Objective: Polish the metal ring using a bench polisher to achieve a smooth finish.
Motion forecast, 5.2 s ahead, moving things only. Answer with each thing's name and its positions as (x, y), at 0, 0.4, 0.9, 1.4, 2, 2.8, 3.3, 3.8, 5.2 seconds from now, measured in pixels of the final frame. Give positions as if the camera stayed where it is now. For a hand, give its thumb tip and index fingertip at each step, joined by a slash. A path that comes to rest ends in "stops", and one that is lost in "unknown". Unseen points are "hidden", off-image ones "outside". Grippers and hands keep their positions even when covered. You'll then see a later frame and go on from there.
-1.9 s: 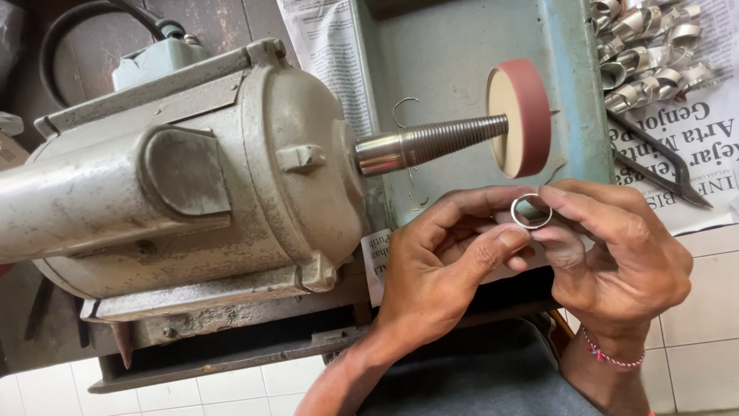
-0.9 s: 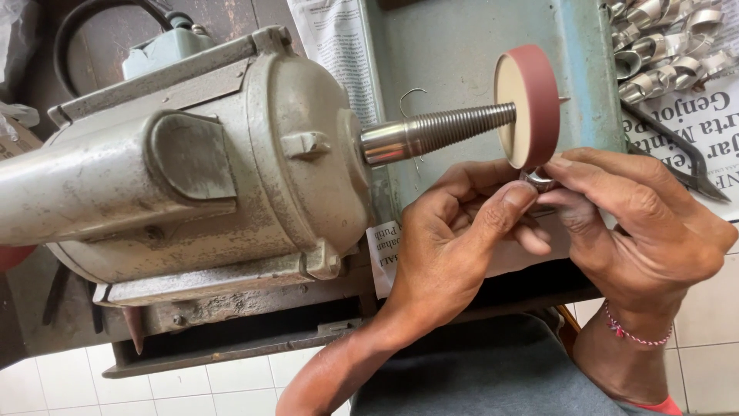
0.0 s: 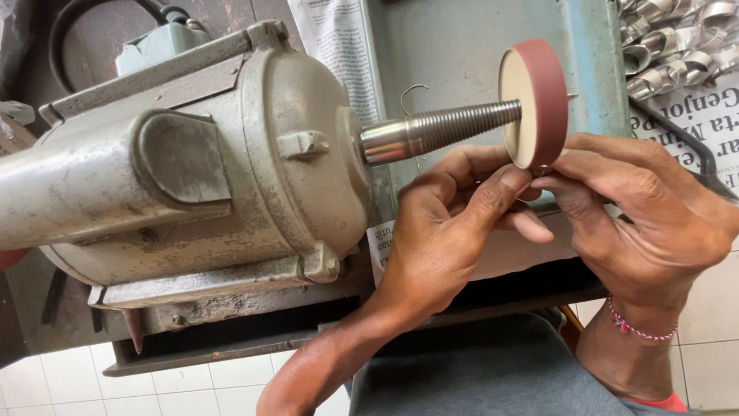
silver metal ring: (540, 169) (537, 168) (540, 171) (539, 170) (541, 177) (543, 187) (539, 180) stops
left hand: (523, 169)/(532, 156) (533, 185)/(534, 158) (529, 181)/(542, 163) (524, 175)/(542, 160) (514, 160)/(537, 141) (535, 213)/(534, 180) (531, 187)/(545, 171) (525, 180)/(544, 161) (524, 188)/(539, 172)
right hand: (549, 162)/(562, 159) (554, 160)/(564, 154) (553, 168)/(569, 159) (548, 165)/(564, 159) (545, 146)/(554, 142) (574, 207)/(576, 183) (566, 181)/(564, 171) (554, 166)/(555, 165) (554, 186)/(561, 179)

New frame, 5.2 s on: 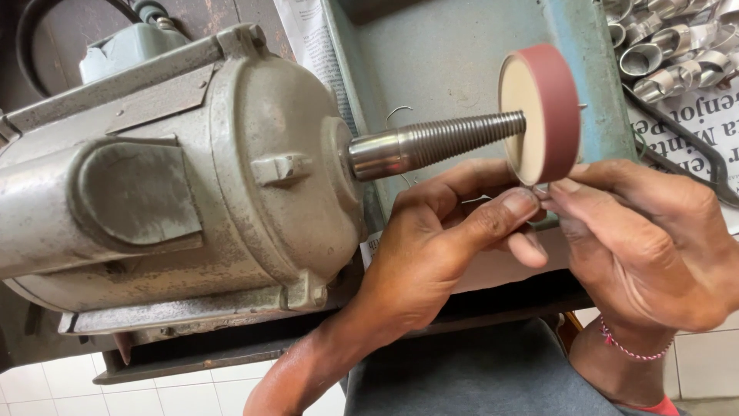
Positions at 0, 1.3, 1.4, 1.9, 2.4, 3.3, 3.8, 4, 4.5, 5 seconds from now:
silver metal ring: (542, 190) (549, 203) (553, 212) (545, 189) (541, 185) (539, 196) (538, 202) (544, 221) (539, 202) (541, 198)
left hand: (529, 195)/(544, 175) (533, 227)/(547, 182) (536, 233)/(551, 190) (532, 203)/(548, 183) (527, 193)/(548, 177) (518, 175)/(548, 153) (520, 223)/(531, 192) (527, 241)/(544, 198) (533, 234)/(531, 193) (537, 215)/(536, 184)
right hand: (559, 190)/(567, 184) (577, 220)/(579, 214) (587, 239)/(582, 217) (534, 218)/(567, 189) (566, 182)/(563, 178) (551, 161)/(554, 163) (551, 211)/(562, 210) (578, 228)/(564, 239) (546, 220)/(563, 210) (553, 220)/(577, 192)

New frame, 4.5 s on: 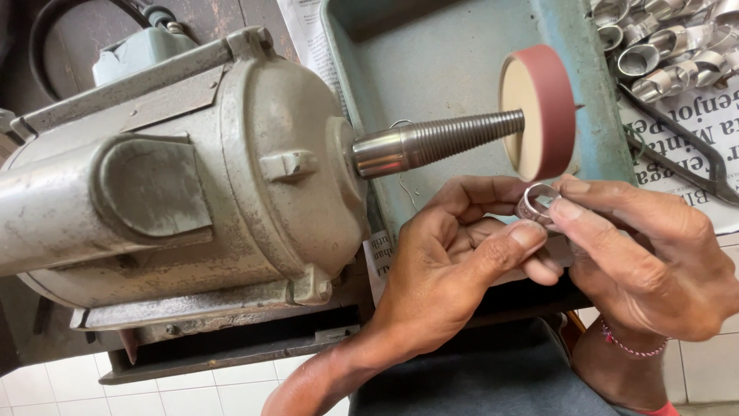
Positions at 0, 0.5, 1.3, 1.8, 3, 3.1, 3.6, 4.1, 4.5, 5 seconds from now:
silver metal ring: (539, 205) (541, 201) (547, 199) (555, 224) (550, 205) (548, 195) (545, 186) (540, 186) (537, 185) (549, 204)
left hand: (533, 236)/(531, 195) (537, 217)/(536, 187) (537, 229)/(533, 192) (549, 258)/(538, 209) (546, 234)/(553, 186) (544, 225)/(540, 184) (545, 201)/(545, 173) (547, 192)/(557, 164) (544, 200)/(539, 165) (546, 230)/(538, 187)
right hand: (547, 222)/(562, 212) (554, 222)/(577, 194) (552, 214)/(564, 209) (571, 219)/(576, 224) (562, 213)/(568, 209) (573, 210)/(565, 198) (571, 181)/(564, 172) (557, 161)/(565, 163) (556, 180)/(558, 174) (562, 204)/(559, 207)

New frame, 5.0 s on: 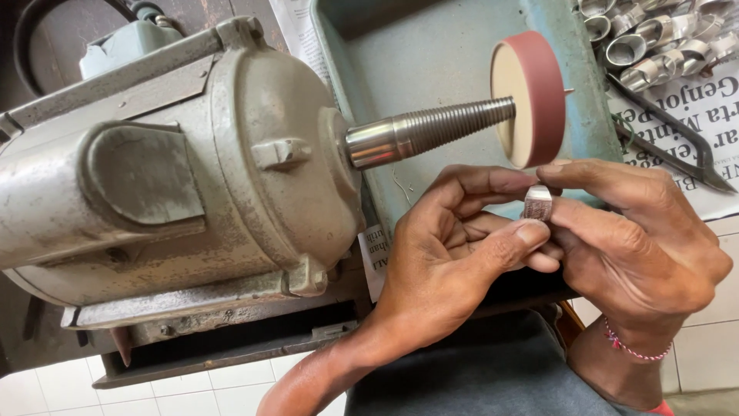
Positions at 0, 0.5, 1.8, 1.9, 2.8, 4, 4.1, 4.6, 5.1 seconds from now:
silver metal ring: (537, 205) (530, 202) (536, 187) stops
left hand: (534, 230)/(526, 187) (536, 230)/(521, 183) (521, 211)/(509, 177) (518, 210)/(507, 176) (517, 194)/(524, 164) (511, 194)/(528, 161) (516, 198)/(526, 167) (520, 202)/(523, 172) (524, 199)/(530, 168)
right hand: (550, 204)/(547, 207) (553, 214)/(562, 195) (565, 206)/(561, 183) (565, 204)/(558, 184) (558, 183)/(553, 173) (549, 180)/(546, 180) (556, 188)/(551, 184) (557, 189)/(558, 183) (554, 188)/(555, 175)

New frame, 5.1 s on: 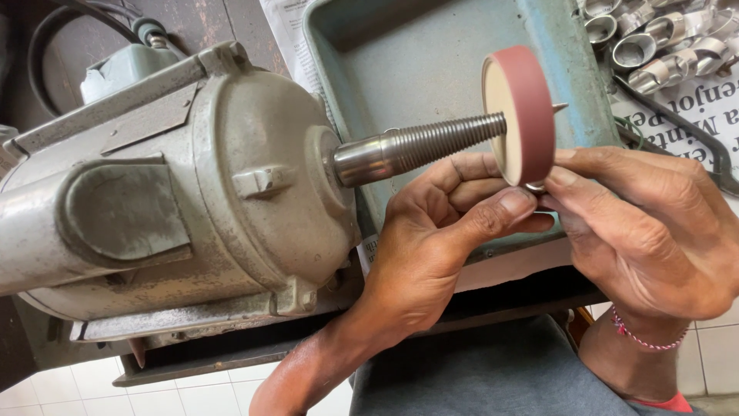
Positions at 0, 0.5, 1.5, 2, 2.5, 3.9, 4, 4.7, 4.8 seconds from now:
left hand: (524, 201)/(533, 167) (519, 186)/(531, 155) (525, 207)/(528, 170) (524, 200)/(533, 164) (519, 190)/(533, 150) (523, 210)/(535, 176) (525, 209)/(536, 174) (525, 202)/(537, 168) (523, 200)/(537, 164)
right hand: (558, 187)/(558, 174) (540, 168)/(551, 164) (569, 199)/(560, 182) (551, 180)/(553, 171) (541, 168)/(544, 161) (563, 200)/(561, 183) (565, 205)/(565, 179) (539, 187)/(554, 170) (550, 192)/(555, 169)

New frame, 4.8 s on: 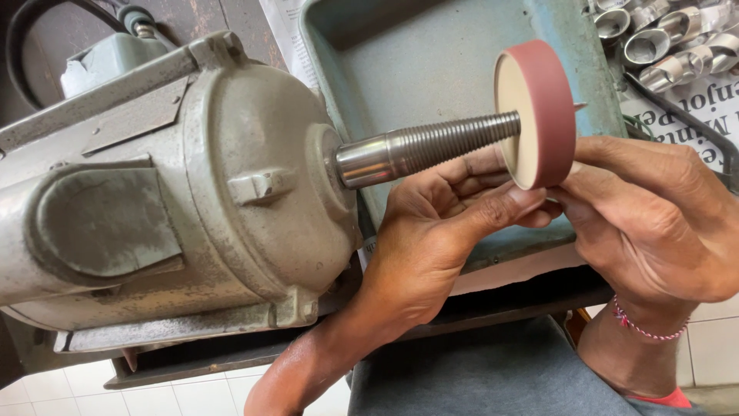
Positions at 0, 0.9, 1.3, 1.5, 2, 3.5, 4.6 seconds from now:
left hand: (534, 194)/(547, 157) (535, 205)/(549, 171) (538, 204)/(552, 174) (538, 199)/(555, 166) (522, 184)/(535, 152) (541, 200)/(552, 173) (535, 211)/(541, 181)
right hand: (561, 186)/(567, 162) (582, 183)/(573, 180) (578, 189)/(576, 177) (566, 181)/(569, 167) (548, 153)/(553, 153) (574, 183)/(574, 173) (575, 177)/(570, 188)

